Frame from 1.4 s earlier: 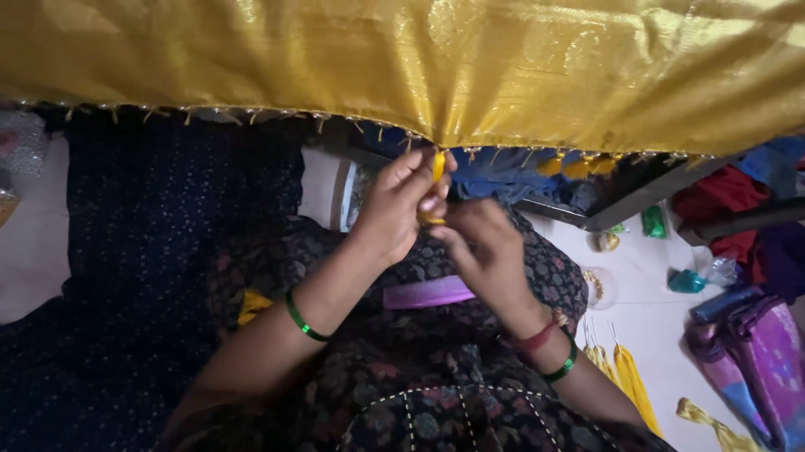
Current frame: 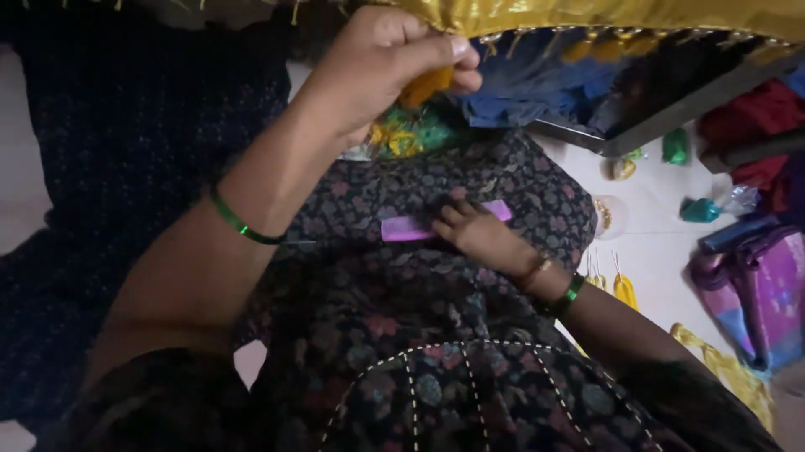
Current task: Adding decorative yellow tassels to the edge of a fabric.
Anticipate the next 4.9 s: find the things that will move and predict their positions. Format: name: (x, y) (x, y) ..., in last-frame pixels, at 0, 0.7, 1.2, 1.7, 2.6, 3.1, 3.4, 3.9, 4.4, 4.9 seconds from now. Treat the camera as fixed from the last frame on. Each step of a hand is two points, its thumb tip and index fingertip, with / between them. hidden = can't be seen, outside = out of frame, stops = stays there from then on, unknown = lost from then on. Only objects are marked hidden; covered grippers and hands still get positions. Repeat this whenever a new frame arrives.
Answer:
pink plastic comb: (443, 221) (561, 119) (556, 68) (536, 105) (445, 219) stops
yellow tassel thread bundle: (426, 85) (442, 81) (440, 88) (430, 78) (446, 80) (469, 63) (470, 84) (446, 51) (451, 90) (461, 92)
left hand: (459, 45)/(469, 56) (452, 32)/(461, 41) (448, 33)/(457, 43) (448, 24)/(453, 40) (449, 83)/(457, 83) (458, 65)/(458, 46) (467, 68)/(480, 73) (455, 48)/(456, 42) (466, 69)/(474, 66) (456, 60)/(474, 75)
right hand: (456, 237)/(437, 223) (518, 115)/(501, 133) (525, 86)/(511, 53) (505, 102)/(483, 119) (471, 140)/(475, 120) (472, 70)/(445, 85) (478, 99)/(463, 112) outside outside (477, 166)/(473, 152)

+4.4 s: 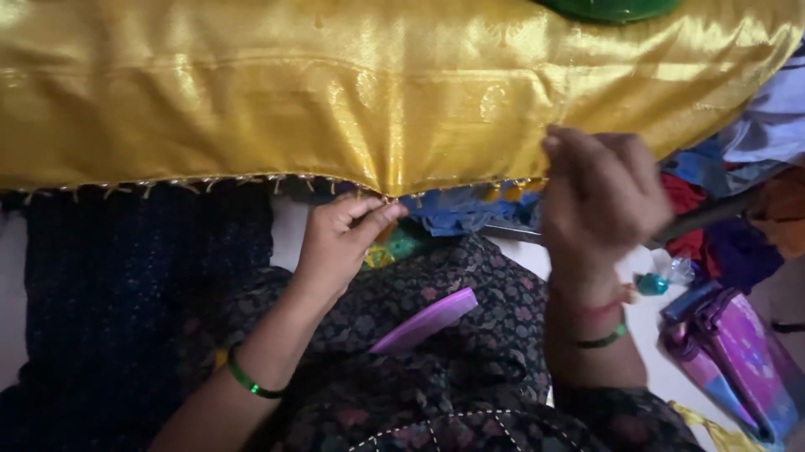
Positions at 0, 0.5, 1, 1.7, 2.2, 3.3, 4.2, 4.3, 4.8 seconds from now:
yellow tassel thread bundle: (386, 226) (394, 227) (386, 224) (383, 226) (389, 225) hidden (363, 200) (363, 199) (369, 202)
thin gold thread: hidden (409, 251) (383, 255) (375, 264) (387, 258) hidden (370, 214) stops
left hand: (394, 211)/(401, 207) (385, 207)/(401, 213) (375, 204)/(393, 212) (378, 207)/(395, 212) (381, 204)/(399, 211) (344, 204)/(347, 188) (358, 207)/(362, 196) (356, 207)/(356, 197) (361, 214)/(359, 205)
right hand: (556, 134)/(558, 126) (415, 279)/(409, 270) (556, 266)/(554, 268) (386, 274)/(395, 221) (393, 274)/(397, 245) (341, 171)/(325, 165) (410, 235)/(388, 222) (397, 229)/(373, 220) (366, 187)/(361, 178)

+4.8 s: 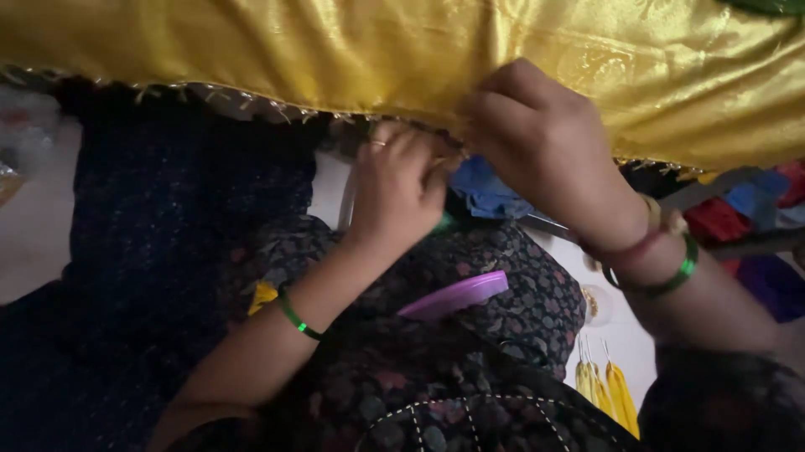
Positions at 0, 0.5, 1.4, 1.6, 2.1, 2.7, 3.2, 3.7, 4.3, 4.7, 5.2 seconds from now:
yellow tassel thread bundle: (457, 156) (461, 160) (472, 159) (463, 163) (458, 172) (463, 153) hidden hidden hidden (468, 172) (461, 163)
thin gold thread: (462, 173) (465, 176) (475, 155) (474, 148) (467, 152) (466, 153) hidden hidden hidden hidden (474, 159)
left hand: (448, 167)/(450, 157) (452, 164)/(454, 156) (466, 169)/(466, 158) (463, 172)/(452, 162) (455, 163)/(449, 157) (467, 171)/(463, 167) (461, 171)/(460, 166) (447, 167)/(444, 157) (457, 166)/(451, 165) (464, 164)/(461, 165) (471, 191)/(468, 181)
right hand: (471, 138)/(470, 127) (505, 193)/(483, 177) (491, 154)/(493, 155) (484, 156)/(476, 158) (477, 156)/(476, 158) (481, 154)/(491, 150) (484, 170)/(481, 151) (468, 168)/(459, 144) (469, 179)/(463, 154) (483, 172)/(482, 153) (498, 154)/(508, 149)

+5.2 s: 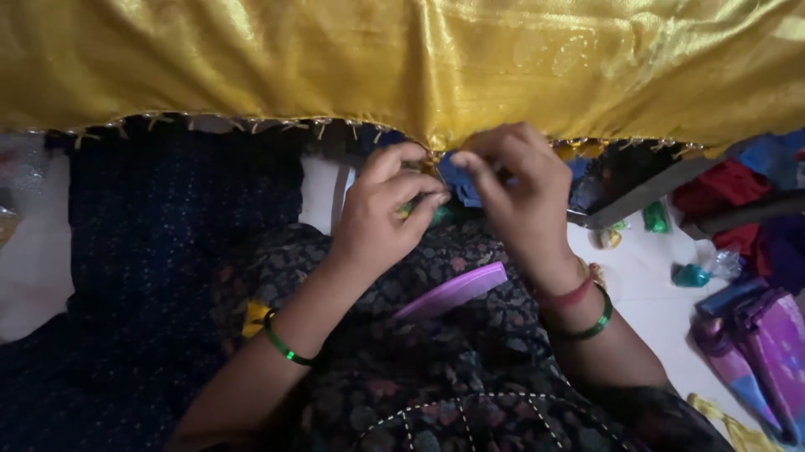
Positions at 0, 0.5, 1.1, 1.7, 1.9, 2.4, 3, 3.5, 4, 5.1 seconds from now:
large black-handled scissors: hidden hidden hidden hidden hidden hidden hidden hidden (464, 346) (500, 227)
yellow tassel thread bundle: (428, 169) (432, 186) (413, 176) (422, 185) (425, 189) (425, 186) (425, 182) (416, 162) (410, 156) (412, 136)
thin gold thread: (436, 164) (443, 171) hidden hidden hidden hidden (440, 159) (421, 181) (414, 157) (404, 143)
left hand: (439, 196)/(435, 186) (420, 170)/(439, 137) (403, 152)/(392, 156) (428, 180)/(424, 169) (421, 174)/(421, 170) (409, 174)/(400, 164) (411, 159)/(404, 157) (409, 186)/(407, 183) (404, 171)/(396, 171) (391, 148)/(387, 152)
right hand: (459, 158)/(467, 152) (453, 187)/(455, 181) (459, 180)/(430, 166) (445, 177)/(439, 167) (435, 166)/(432, 141) (427, 170)/(418, 153) (468, 160)/(473, 155) (431, 190)/(431, 187) (500, 357)/(478, 337) (531, 283)/(539, 282)

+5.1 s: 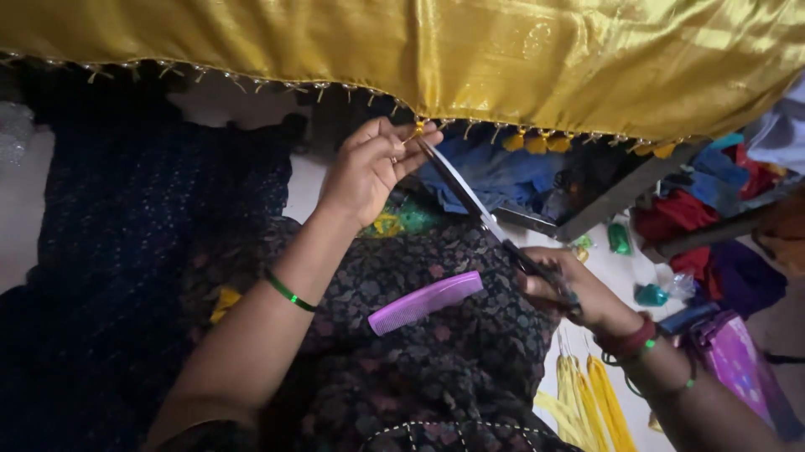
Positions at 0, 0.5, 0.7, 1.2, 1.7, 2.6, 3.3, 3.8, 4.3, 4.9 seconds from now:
large black-handled scissors: (496, 231) (536, 225) (560, 217) (507, 166) (498, 171) hidden hidden (447, 353) hidden hidden
yellow tassel thread bundle: (419, 132) (408, 142) (420, 146) (422, 153) (418, 163) (405, 196) (523, 238) (504, 257) (482, 259) (447, 263)
yellow thread bundle on a needle: (225, 303) (225, 303) (225, 303) (225, 303) (225, 303) (225, 303) (225, 303) (296, 289) (351, 278) (357, 285)
left hand: (396, 142)/(392, 145) (414, 117)/(418, 106) (430, 131)/(437, 135) (421, 149)/(432, 152) (420, 152)/(429, 158) (393, 171)/(407, 174) (206, 272)/(208, 264) (303, 301)/(299, 296) (446, 274)/(445, 266) (434, 252)/(444, 248)
right hand: (524, 287)/(529, 287) (544, 280)/(557, 271) (560, 265)/(569, 243) (525, 226)/(551, 194) (524, 222)/(537, 204) (416, 258)/(416, 225) (544, 263)/(548, 259) (532, 265)/(534, 260) (458, 270)/(457, 256) (459, 228)/(457, 224)

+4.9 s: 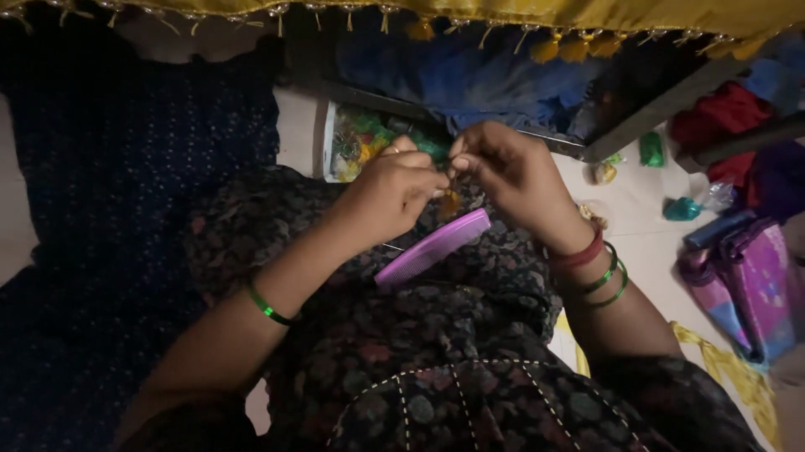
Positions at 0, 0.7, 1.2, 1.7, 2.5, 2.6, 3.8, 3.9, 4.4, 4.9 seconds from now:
yellow tassel thread bundle: (450, 201) (447, 145) (439, 127) (434, 108) (426, 77) (425, 89) (388, 93) stops
yellow thread bundle on a needle: (350, 232) (359, 239) (359, 239) (359, 239) (359, 239) (359, 239) (359, 239) (367, 237) (402, 226) (442, 215)
left hand: (435, 190)/(446, 185) (400, 39)/(400, 42) (422, 91)/(424, 86) (417, 102)/(408, 87) (416, 94)/(408, 83) (415, 95)/(402, 78) (358, 201)/(362, 195) (384, 251)/(388, 243) (415, 212)/(415, 205) (419, 233)/(417, 193)
right hand: (461, 160)/(459, 156) (472, 131)/(471, 128) (451, 98)/(447, 81) (438, 106)/(429, 80) (527, 73)/(547, 59) (520, 97)/(540, 85) (609, 209)/(612, 205) (611, 196)/(614, 191) (431, 210)/(425, 193) (485, 171)/(492, 161)

